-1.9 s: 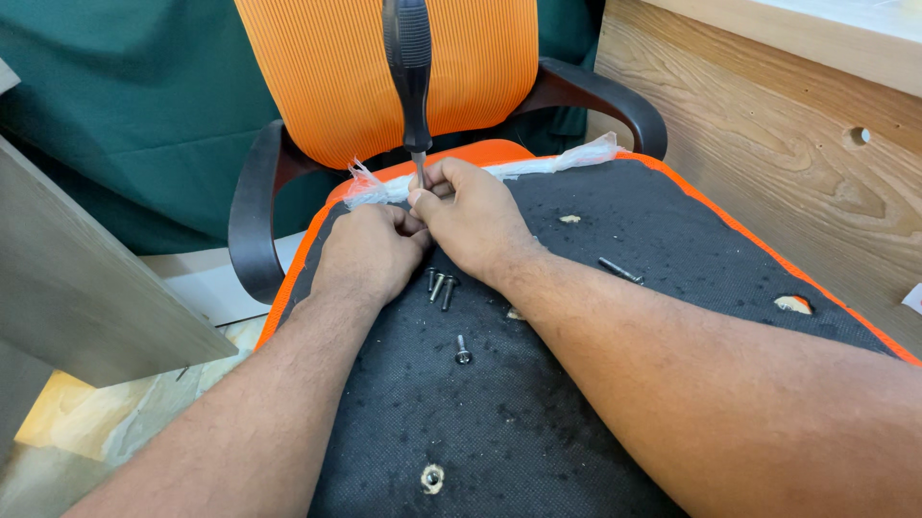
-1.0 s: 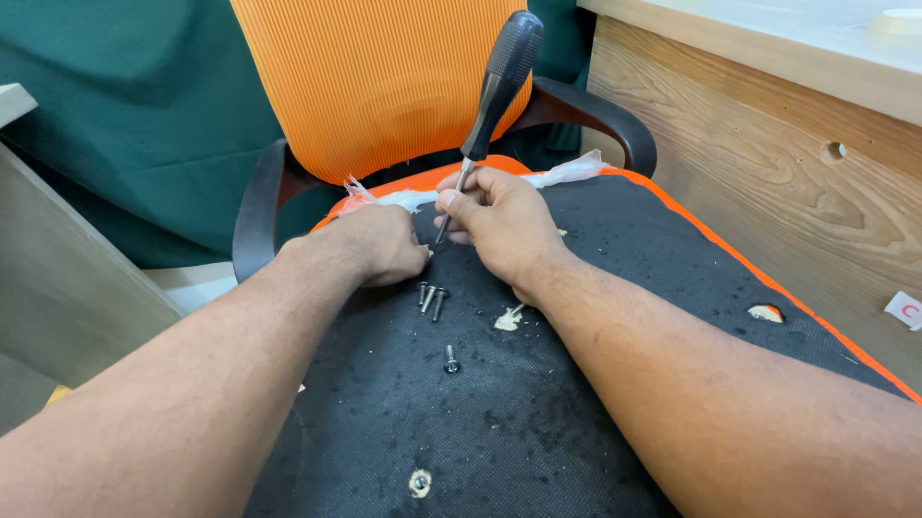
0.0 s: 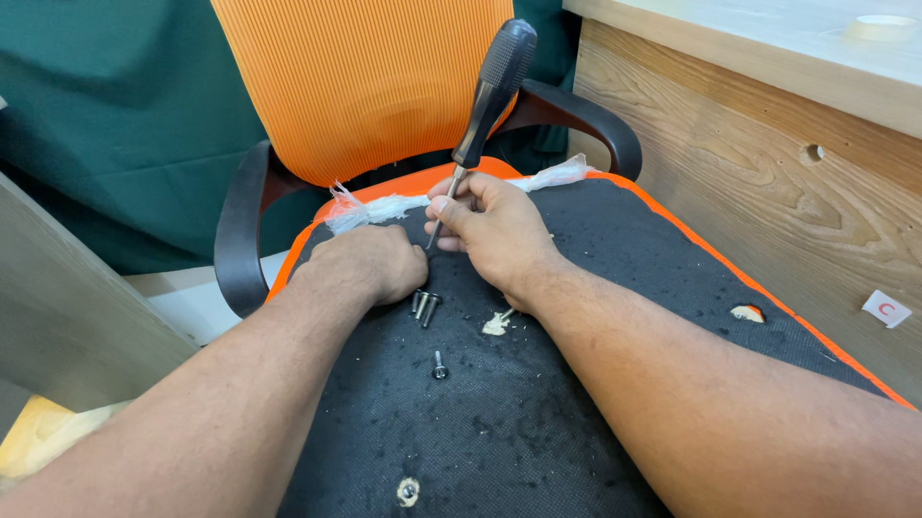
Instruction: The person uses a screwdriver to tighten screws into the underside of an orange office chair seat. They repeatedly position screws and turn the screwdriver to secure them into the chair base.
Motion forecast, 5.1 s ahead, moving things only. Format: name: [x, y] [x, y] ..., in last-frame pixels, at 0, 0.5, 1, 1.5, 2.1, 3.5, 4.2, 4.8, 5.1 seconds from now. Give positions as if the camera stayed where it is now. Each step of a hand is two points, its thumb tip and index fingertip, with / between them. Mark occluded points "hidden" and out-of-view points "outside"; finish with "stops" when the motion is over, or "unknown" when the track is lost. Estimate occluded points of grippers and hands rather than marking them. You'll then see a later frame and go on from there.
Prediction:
black-handled screwdriver: [474, 138] [472, 132] [484, 136] [489, 135] [490, 138] [494, 142] [483, 145] [481, 153] [482, 159]
left hand: [410, 260]/[394, 263] [415, 258]/[388, 261] [420, 247]/[401, 247] [413, 254]/[392, 257] [419, 249]/[396, 256] [400, 266]/[389, 259] [405, 251]/[395, 249] [397, 247]/[374, 244] [398, 260]/[380, 265]
right hand: [435, 203]/[433, 202] [438, 201]/[435, 198] [447, 201]/[444, 203] [449, 200]/[446, 203] [450, 203]/[447, 205] [454, 206]/[450, 207] [443, 208]/[439, 211] [445, 217]/[440, 218] [447, 220]/[442, 220]

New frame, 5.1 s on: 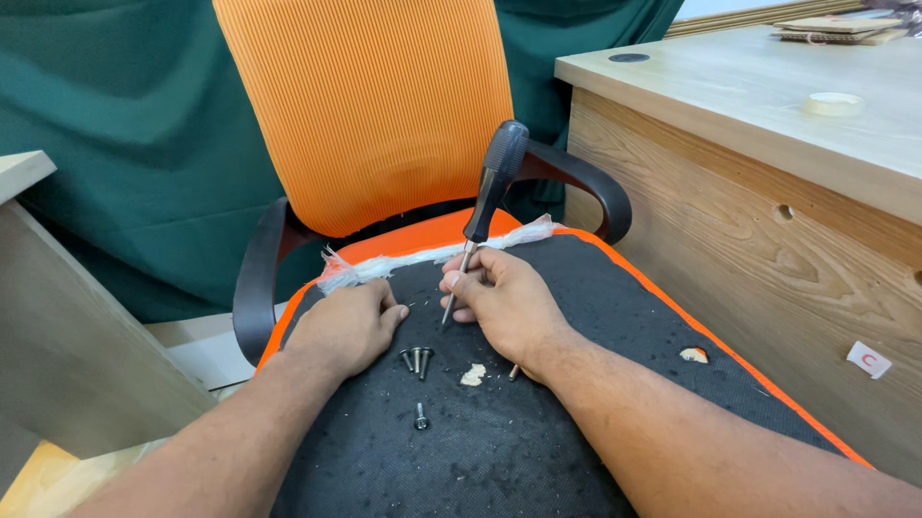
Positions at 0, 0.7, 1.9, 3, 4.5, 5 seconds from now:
black-handled screwdriver: [483, 220] [481, 226] [418, 196] [383, 213] [375, 215] [396, 205]
dark metal screw: hidden hidden [415, 247] [396, 264] hidden [403, 256]
left hand: [402, 313]/[385, 316] [403, 307]/[385, 302] [389, 320]/[376, 317] [382, 327]/[381, 321] [399, 353]/[367, 311] [390, 339]/[366, 314]
right hand: [449, 276]/[445, 276] [453, 282]/[444, 279] [388, 254]/[385, 258] [377, 282]/[371, 260] [377, 283]/[368, 273] [390, 268]/[381, 264]

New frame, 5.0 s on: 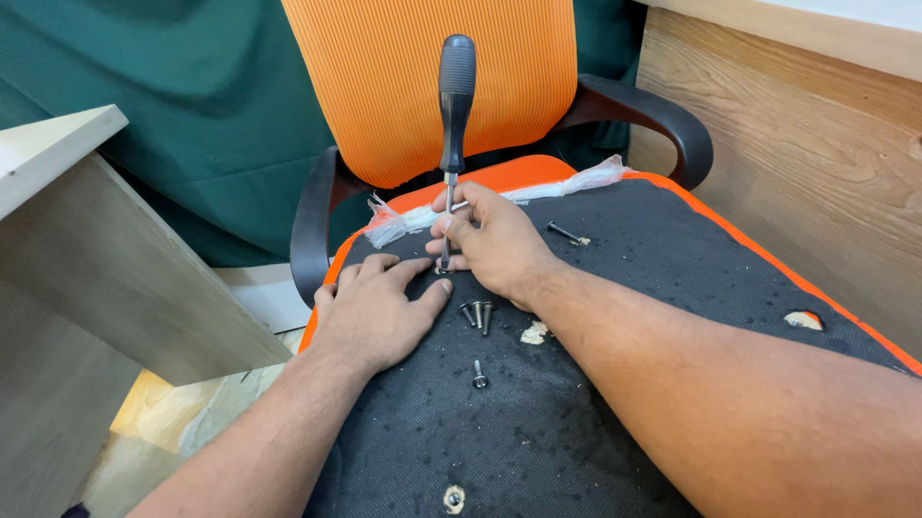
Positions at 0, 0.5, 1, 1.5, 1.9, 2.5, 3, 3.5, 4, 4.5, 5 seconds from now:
black-handled screwdriver: [452, 151] [504, 126] [506, 125] [510, 125] [511, 126] [513, 127] [515, 127] [511, 124] [584, 87] [661, 73] [620, 109]
dark metal screw: [460, 206] [499, 184] [502, 182] [505, 182] [505, 182] [507, 183] [508, 181] [505, 184] [525, 209] stops
left hand: [447, 289]/[423, 264] [451, 258]/[446, 249] [439, 254]/[431, 245] [458, 257]/[429, 255] [461, 253]/[431, 255] [451, 245]/[431, 244] [439, 246]/[427, 255] [460, 240]/[436, 272] [467, 277]/[442, 280] [484, 300]/[455, 252] [471, 296]/[450, 262]
right hand: [446, 217]/[437, 214] [473, 198]/[467, 185] [473, 197]/[467, 189] [474, 196]/[469, 187] [476, 195]/[470, 186] [475, 196]/[472, 188] [475, 194]/[473, 188] [476, 193]/[471, 188] [556, 170]/[555, 176] [604, 142]/[594, 146] [566, 160]/[555, 182]

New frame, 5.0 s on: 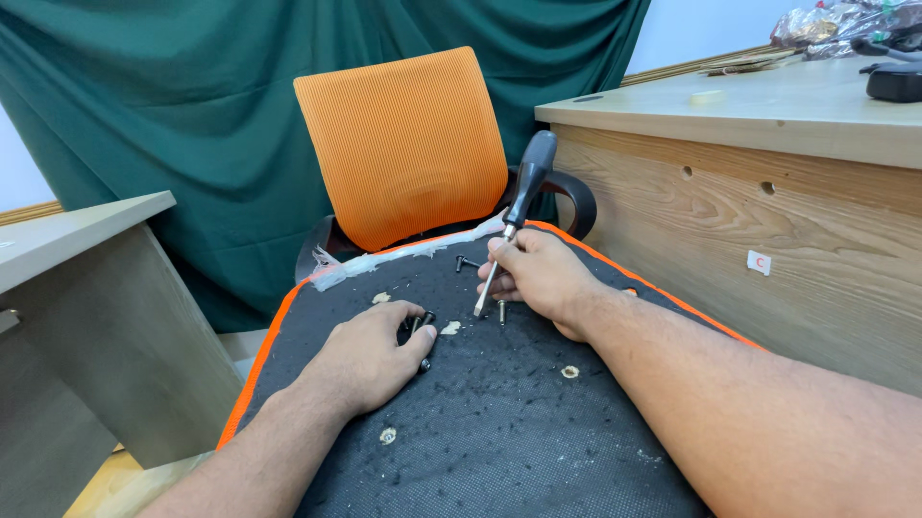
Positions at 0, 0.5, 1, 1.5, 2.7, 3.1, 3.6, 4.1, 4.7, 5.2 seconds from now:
black-handled screwdriver: [520, 209] [483, 235] [435, 294] [460, 302] [489, 289] stops
brass-coloured screw: [501, 311] [501, 311] [501, 311] [501, 311] [518, 336] [535, 316] [545, 338] hidden hidden [531, 329]
left hand: [429, 334]/[415, 317] [487, 348]/[470, 295] [465, 339]/[452, 326] [491, 347]/[483, 318] [499, 338]/[486, 334] [547, 368]/[525, 343] [548, 364]/[536, 353] [546, 355]/[526, 357] [539, 358]/[517, 359] [531, 358]/[514, 357]
right hand: [493, 242]/[488, 258] [470, 267]/[478, 287] [457, 312]/[473, 318] [501, 321]/[501, 304] [527, 342]/[523, 324] [527, 290]/[538, 312] [534, 319]/[543, 336] [539, 324]/[533, 323] [532, 329]/[524, 323] [532, 339]/[513, 320]

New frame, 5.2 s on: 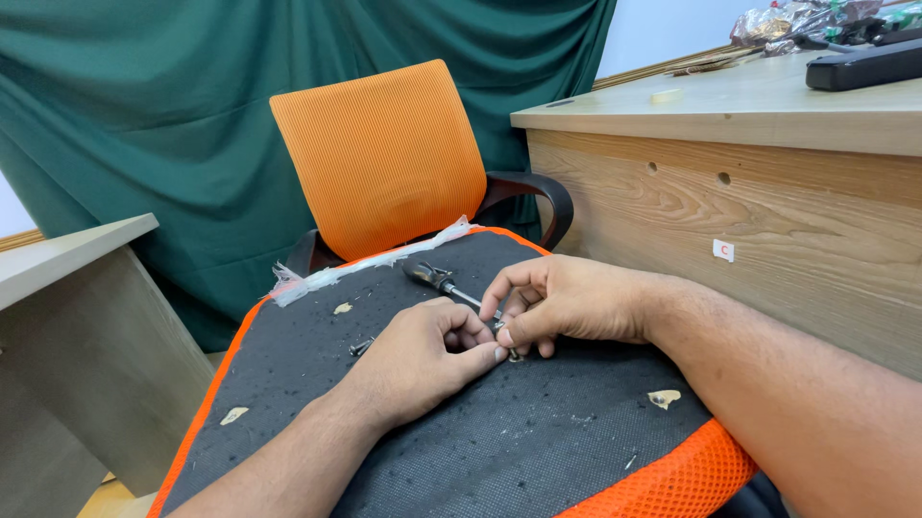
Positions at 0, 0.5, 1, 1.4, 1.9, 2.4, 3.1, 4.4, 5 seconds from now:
black-handled screwdriver: [445, 285] [445, 285] [445, 285] [445, 285] [445, 285] [433, 292] [446, 236] [495, 225] [481, 228]
brass-coloured screw: [500, 328] [503, 332] [506, 335] [508, 337] [504, 363] [504, 363] hidden hidden hidden
left hand: [501, 356]/[487, 357] [511, 362]/[489, 360] [493, 351]/[482, 349] [493, 350]/[481, 346] [496, 372]/[495, 357] [446, 343]/[437, 309] [510, 357]/[502, 349] [511, 352]/[492, 360] [508, 358]/[492, 360]
right hand: [501, 337]/[486, 322] [504, 343]/[503, 332] [512, 348]/[511, 336] [511, 348]/[501, 339] [490, 335]/[468, 298] [456, 334]/[448, 320] [499, 271]/[493, 287] [493, 266]/[477, 280] [484, 283]/[480, 292]

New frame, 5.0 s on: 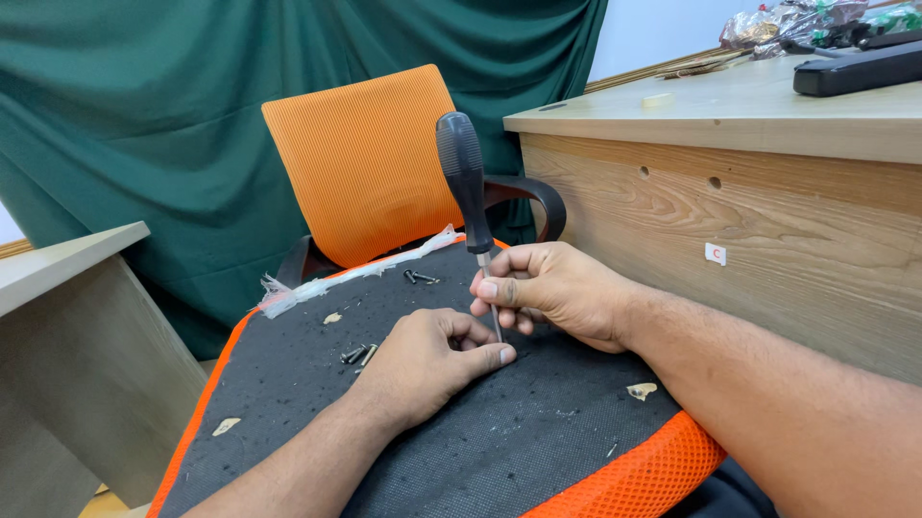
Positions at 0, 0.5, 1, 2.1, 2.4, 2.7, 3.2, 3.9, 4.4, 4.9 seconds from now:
left hand: [507, 358]/[492, 360] [504, 355]/[488, 363] [501, 356]/[485, 363] [490, 360]/[473, 334] [500, 362]/[478, 342] [510, 357]/[478, 347] stops
right hand: [483, 284]/[479, 293] [485, 288]/[472, 296] [491, 285]/[468, 288] [487, 300]/[466, 287] [478, 306]/[468, 299] [482, 293]/[461, 297] stops

